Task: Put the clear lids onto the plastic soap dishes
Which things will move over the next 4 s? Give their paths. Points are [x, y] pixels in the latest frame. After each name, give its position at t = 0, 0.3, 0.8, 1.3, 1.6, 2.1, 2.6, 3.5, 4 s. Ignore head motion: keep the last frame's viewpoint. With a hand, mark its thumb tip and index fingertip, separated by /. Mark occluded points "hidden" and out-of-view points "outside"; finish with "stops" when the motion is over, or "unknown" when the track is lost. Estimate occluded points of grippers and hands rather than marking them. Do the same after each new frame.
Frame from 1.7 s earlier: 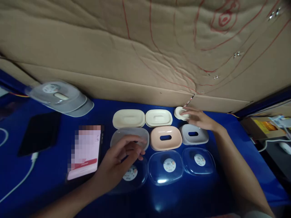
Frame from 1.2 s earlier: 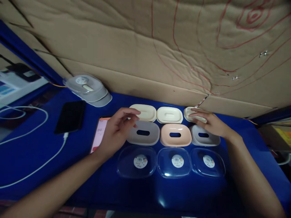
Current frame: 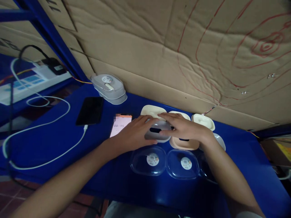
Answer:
gray slotted soap dish tray: [156, 130] [154, 113] [150, 111] [152, 112] [146, 106] [164, 125] [162, 127] [149, 120] [150, 117]
clear lid with round sticker: [149, 160] [149, 160] [149, 160] [149, 160] [146, 157] [168, 126] [165, 126] [149, 118] [150, 116]
cream soap dish base: [153, 112] [153, 112] [151, 113] [153, 113] [146, 108] [165, 127] [164, 128] hidden hidden
left hand: [155, 142]/[162, 122] [153, 120]/[152, 102] [146, 110]/[142, 100] [148, 106]/[152, 105] [136, 97]/[144, 96] [152, 114]/[165, 117] [150, 112]/[165, 117] [156, 125]/[154, 110] [170, 150]/[169, 137]
right hand: [160, 135]/[155, 117] [158, 127]/[154, 102] [155, 124]/[151, 103] [158, 130]/[162, 102] [150, 179]/[142, 149] [170, 141]/[168, 115] [161, 146]/[165, 115] [153, 135]/[153, 109] [186, 149]/[183, 130]

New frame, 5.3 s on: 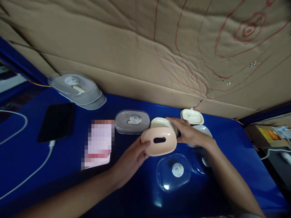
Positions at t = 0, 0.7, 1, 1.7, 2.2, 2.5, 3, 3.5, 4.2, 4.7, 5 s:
peach slotted soap dish tray: [159, 141] [161, 140] [160, 141] [156, 148] [158, 149] [155, 143] [153, 142] [158, 157] [159, 154] outside outside
clear lid with round sticker: [174, 172] [174, 172] [174, 172] [174, 172] [174, 172] [174, 172] [174, 180] [164, 159] [163, 157] outside outside
cream soap dish base: [163, 125] [160, 140] [160, 141] [156, 162] [156, 149] [154, 142] [153, 140] [154, 155] [151, 152] outside outside
left hand: [152, 138]/[155, 131] [146, 133]/[155, 130] [146, 134]/[155, 129] [135, 127]/[159, 134] [137, 130]/[155, 138] [139, 130]/[153, 130] [145, 131]/[157, 128] [149, 141]/[166, 139] [147, 140]/[166, 136] [161, 188]/[186, 198] [153, 206]/[174, 188]
right hand: [174, 141]/[166, 119] [173, 162]/[169, 121] [174, 158]/[168, 127] [175, 169]/[167, 146] [179, 164]/[163, 150] [188, 179]/[178, 161] [183, 190]/[158, 170] [171, 170]/[155, 148] [170, 171]/[152, 148] outside/[161, 206] outside

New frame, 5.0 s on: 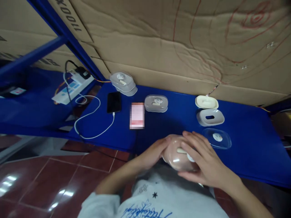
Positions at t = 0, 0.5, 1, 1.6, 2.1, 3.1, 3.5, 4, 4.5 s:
peach slotted soap dish tray: [180, 153] [181, 143] [186, 120] [180, 111] stops
light gray slotted soap dish tray: [211, 117] [211, 117] [211, 117] [211, 117] [211, 117] [211, 117] [211, 117] [211, 119] [223, 114]
clear lid with round sticker: [183, 154] [183, 143] [187, 119] [181, 109] stops
cream soap dish base: [181, 152] [183, 141] [186, 118] hidden hidden hidden hidden hidden hidden
left hand: [171, 136]/[183, 138] [175, 125]/[180, 130] [172, 120]/[169, 117] [170, 131]/[173, 131] [187, 123]/[193, 109] [191, 125]/[199, 109] [195, 146]/[201, 142] [207, 119]/[213, 114] [203, 113]/[211, 97]
right hand: [179, 169]/[177, 142] [182, 156]/[187, 135] [192, 127]/[189, 109] [207, 126]/[213, 111] [217, 132]/[217, 123] [214, 142]/[214, 132] [214, 105]/[209, 101] [209, 126]/[204, 112] [227, 123]/[221, 111]

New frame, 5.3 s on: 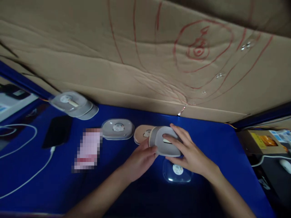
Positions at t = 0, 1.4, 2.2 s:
light gray slotted soap dish tray: [166, 141] [157, 166] [178, 160]
clear lid with round sticker: [178, 170] [163, 173] [181, 160]
cream soap dish base: [163, 140] [153, 164] [177, 160]
left hand: [158, 147]/[163, 136] [138, 171]/[151, 153] [149, 181]/[151, 154]
right hand: [167, 156]/[162, 138] [159, 190]/[168, 165] [177, 175]/[182, 154]

